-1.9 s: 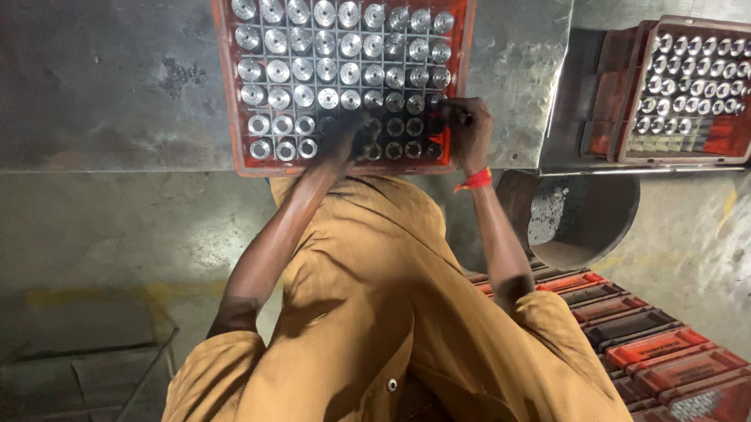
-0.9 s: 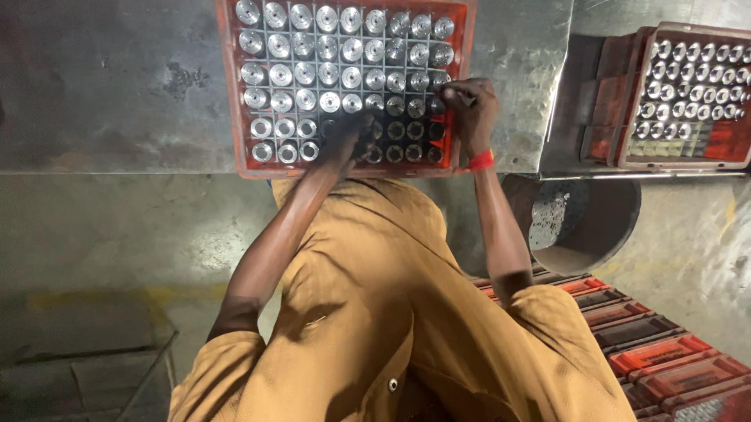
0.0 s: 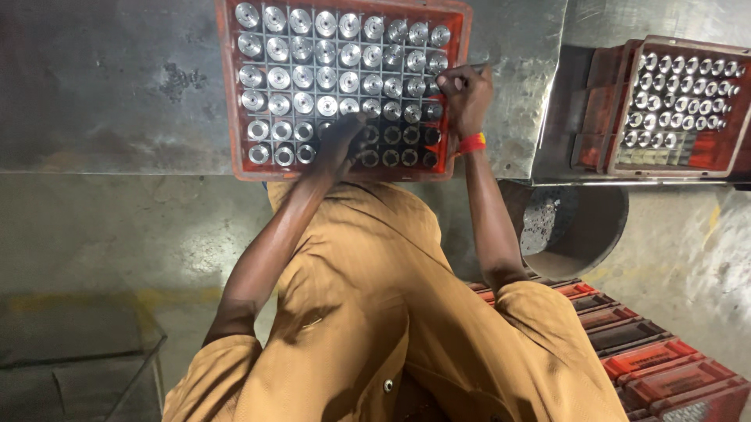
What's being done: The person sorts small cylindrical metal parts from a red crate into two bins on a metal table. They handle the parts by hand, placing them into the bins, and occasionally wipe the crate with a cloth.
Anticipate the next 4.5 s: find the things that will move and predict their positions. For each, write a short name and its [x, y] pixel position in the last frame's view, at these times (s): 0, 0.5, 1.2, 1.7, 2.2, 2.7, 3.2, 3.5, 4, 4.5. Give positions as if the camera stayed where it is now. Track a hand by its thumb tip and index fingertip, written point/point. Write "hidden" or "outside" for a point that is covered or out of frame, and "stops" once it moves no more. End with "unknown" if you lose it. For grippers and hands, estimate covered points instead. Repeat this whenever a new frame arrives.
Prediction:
handful of small dark metal inserts: [358, 143] [356, 141] [352, 138] [352, 128] [350, 132] [355, 137] stops
left hand: [362, 117]/[370, 117] [371, 117]/[368, 119] [355, 107]/[360, 121] [347, 98]/[362, 104] [343, 104]/[354, 107] [379, 126]/[389, 126] [360, 118]/[375, 114] [389, 121]/[394, 110] [360, 115]/[379, 117] [373, 99]/[380, 107]
right hand: [441, 78]/[448, 71] [412, 106]/[417, 95] [440, 54]/[447, 42] [425, 75]/[431, 64] [440, 22]/[450, 17] [404, 132]/[404, 120] [421, 105]/[424, 101] [396, 127]/[397, 118] [418, 82]/[424, 77] [377, 130]/[376, 123]

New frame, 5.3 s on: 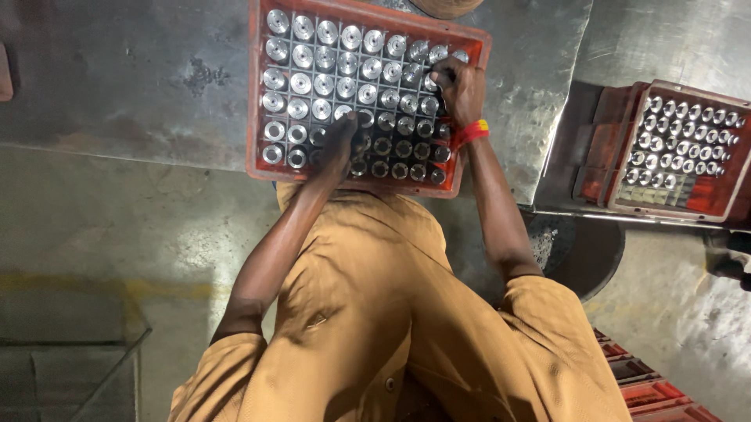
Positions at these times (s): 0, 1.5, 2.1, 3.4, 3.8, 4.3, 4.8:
left hand: [354, 109]/[367, 123] [373, 127]/[384, 130] [361, 115]/[369, 131] [355, 118]/[366, 113] [357, 100]/[378, 101] [323, 96]/[363, 91] [323, 95]/[357, 89]
right hand: [435, 71]/[438, 65] [410, 142]/[414, 128] [400, 131]/[402, 121] [415, 94]/[418, 87] [417, 89]/[423, 77] [419, 65]/[419, 58] [419, 67]/[422, 61]

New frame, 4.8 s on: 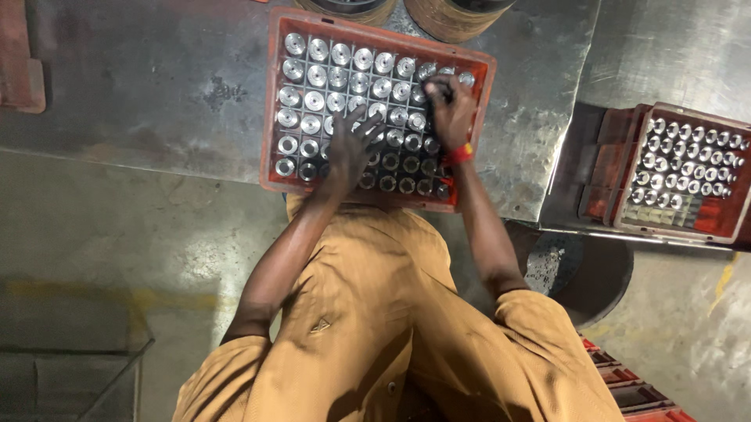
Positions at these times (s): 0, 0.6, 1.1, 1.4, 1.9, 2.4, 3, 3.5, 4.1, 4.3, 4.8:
handful of small dark metal inserts: hidden hidden hidden hidden outside outside [364, 156] [359, 159] [353, 168] [360, 168] [351, 156]
left hand: [334, 112]/[366, 107] [307, 136]/[338, 126] [303, 150]/[330, 144] [297, 143]/[324, 138] [301, 140]/[327, 135] [313, 139]/[336, 135] [359, 126]/[374, 119] [358, 136]/[365, 136] [350, 147]/[364, 143] [359, 147]/[375, 143] [341, 140]/[357, 140]
right hand: [427, 87]/[430, 81] [461, 28]/[463, 27] outside outside outside outside [351, 144]/[354, 140] [412, 138]/[415, 130] [394, 134]/[398, 131] [397, 142]/[396, 133] [408, 124]/[408, 120]

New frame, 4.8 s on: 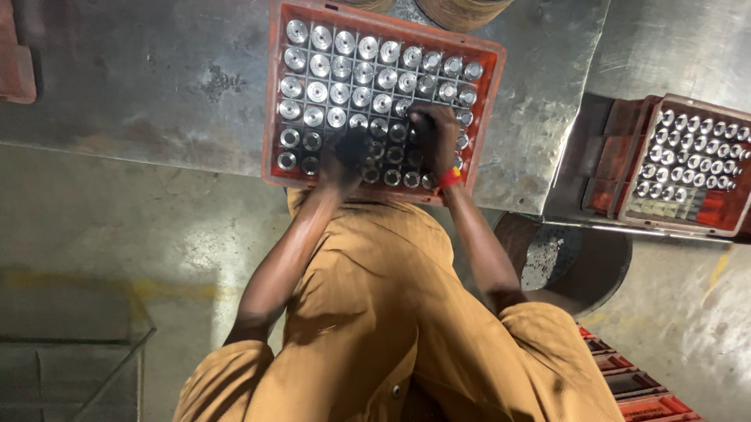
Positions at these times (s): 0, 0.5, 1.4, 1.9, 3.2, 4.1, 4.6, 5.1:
handful of small dark metal inserts: [353, 148] [365, 152] [364, 167] [354, 157] [362, 155] [363, 165] [354, 158] [355, 147]
left hand: [342, 130]/[359, 131] [365, 131]/[378, 122] [361, 132]/[366, 137] [350, 129]/[362, 132] [363, 133]/[363, 127] [367, 133]/[373, 148] [350, 128]/[364, 125] [350, 118]/[361, 115]
right hand: [412, 115]/[412, 111] [398, 120]/[398, 112] [399, 121]/[400, 112] [405, 76]/[410, 71] [382, 137]/[368, 134] [377, 143]/[371, 126] [386, 90]/[390, 85] [395, 91]/[397, 81]

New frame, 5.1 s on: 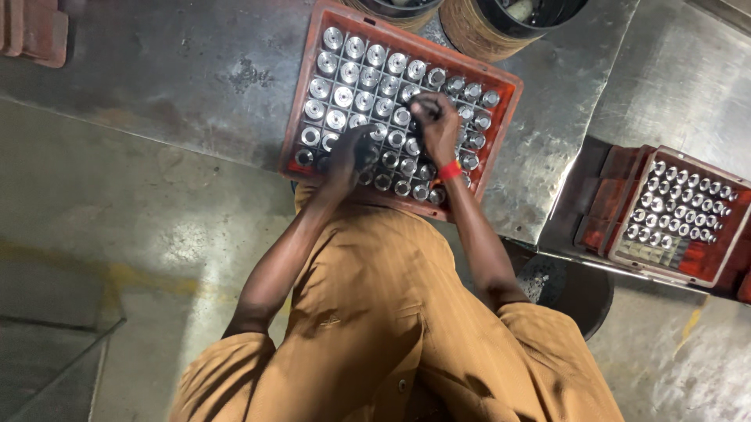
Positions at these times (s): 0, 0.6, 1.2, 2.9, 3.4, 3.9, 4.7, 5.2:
left hand: [364, 128]/[375, 125] [376, 126]/[376, 110] [355, 125]/[363, 128] [317, 121]/[346, 105] [306, 124]/[300, 112] [303, 136]/[275, 122] [301, 131]/[275, 120] [296, 123]/[278, 112]
right hand: [410, 107]/[413, 99] [391, 111]/[389, 103] [416, 60]/[422, 56] [395, 107]/[394, 105] [421, 66]/[424, 62] outside outside outside

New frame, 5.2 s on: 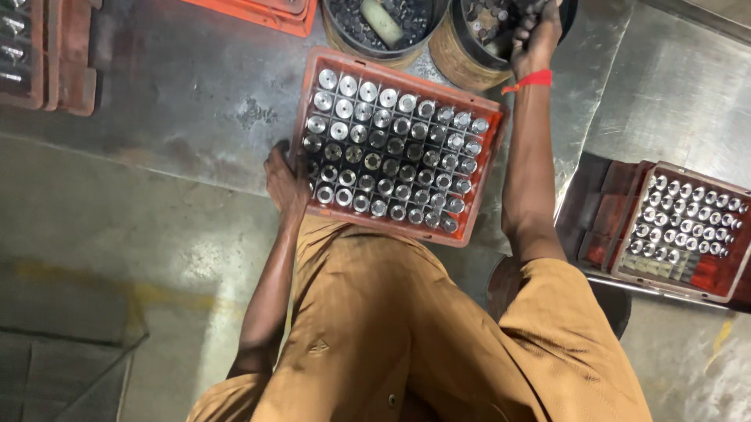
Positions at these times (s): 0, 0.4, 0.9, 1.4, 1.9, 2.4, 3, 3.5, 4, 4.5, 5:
handful of small dark metal inserts: [530, 23] [410, 139] [343, 185] [331, 175] [334, 179] [340, 169] [335, 175] [350, 182] [338, 180] [332, 183] [333, 190]
left hand: [300, 151]/[284, 141] [331, 159]/[337, 151] [348, 155]/[358, 156] [330, 152]/[337, 162] [335, 147]/[341, 153] [350, 149]/[350, 140] [334, 149]/[344, 146] [356, 161]/[366, 155] [338, 157]/[342, 154] [332, 161]/[336, 160] [335, 168]/[338, 173]
right hand: outside [408, 117]/[407, 110] [386, 139]/[390, 134] [395, 116]/[400, 114] [400, 102]/[407, 96] [380, 124]/[383, 119] [363, 158]/[369, 154] [367, 160]/[368, 150] [373, 135]/[377, 130] [367, 160]/[369, 150] [406, 146]/[408, 139]

